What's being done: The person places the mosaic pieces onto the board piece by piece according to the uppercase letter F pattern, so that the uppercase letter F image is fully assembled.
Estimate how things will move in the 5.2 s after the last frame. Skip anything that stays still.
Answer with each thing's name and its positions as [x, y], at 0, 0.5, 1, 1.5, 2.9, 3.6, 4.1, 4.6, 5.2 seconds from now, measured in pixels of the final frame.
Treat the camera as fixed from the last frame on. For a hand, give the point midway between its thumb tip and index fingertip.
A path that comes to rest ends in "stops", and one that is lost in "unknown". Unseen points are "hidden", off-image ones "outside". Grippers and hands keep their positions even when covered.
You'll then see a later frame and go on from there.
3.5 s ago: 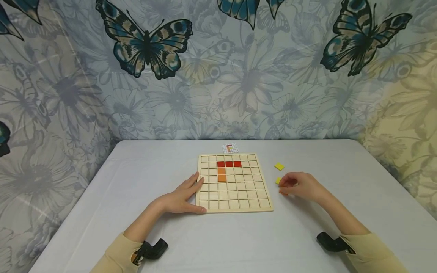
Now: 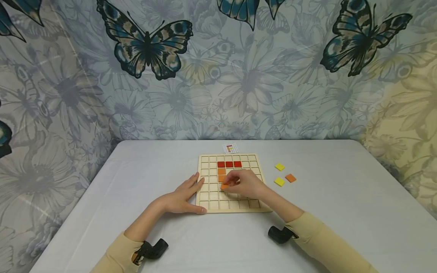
orange square tile: [290, 177] [290, 177] [290, 177] [290, 177] hidden [290, 178] [290, 178] [289, 178] [274, 179]
right hand: [230, 189] [227, 189] [227, 189] [229, 189] [287, 176] [294, 180] [296, 180] [294, 179] [280, 179]

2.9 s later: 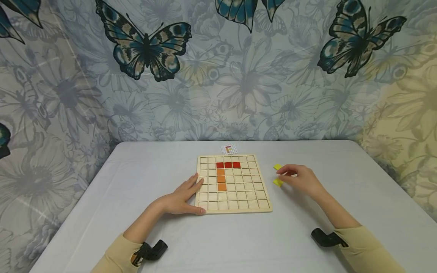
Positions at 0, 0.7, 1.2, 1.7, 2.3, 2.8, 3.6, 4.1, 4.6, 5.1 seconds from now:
orange square tile: hidden [289, 178] [289, 178] [287, 178] [273, 179] [259, 183] [243, 190] [234, 193] [224, 197] [222, 196]
right hand: [285, 176] [292, 180] [294, 180] [292, 179] [279, 179] [264, 183] [249, 192] [239, 195] [231, 199] [228, 198]

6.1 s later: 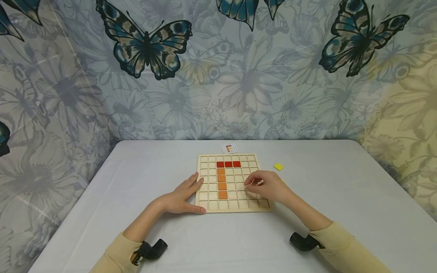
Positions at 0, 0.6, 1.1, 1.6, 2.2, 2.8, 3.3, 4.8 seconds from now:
yellow square tile: [279, 181] [279, 181] [279, 181] [278, 182] [278, 182] [277, 182] [270, 178] [232, 179]
right hand: [252, 188] [273, 181] [282, 182] [284, 184] [285, 184] [284, 183] [278, 180] [241, 181]

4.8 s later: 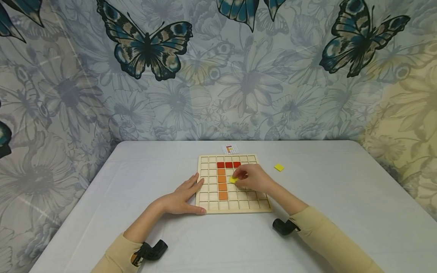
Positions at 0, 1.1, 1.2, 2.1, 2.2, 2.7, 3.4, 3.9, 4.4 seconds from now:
right hand: [241, 182] [244, 178] [246, 177] [270, 171] [273, 171] [284, 168] [286, 168] [286, 168] [278, 168]

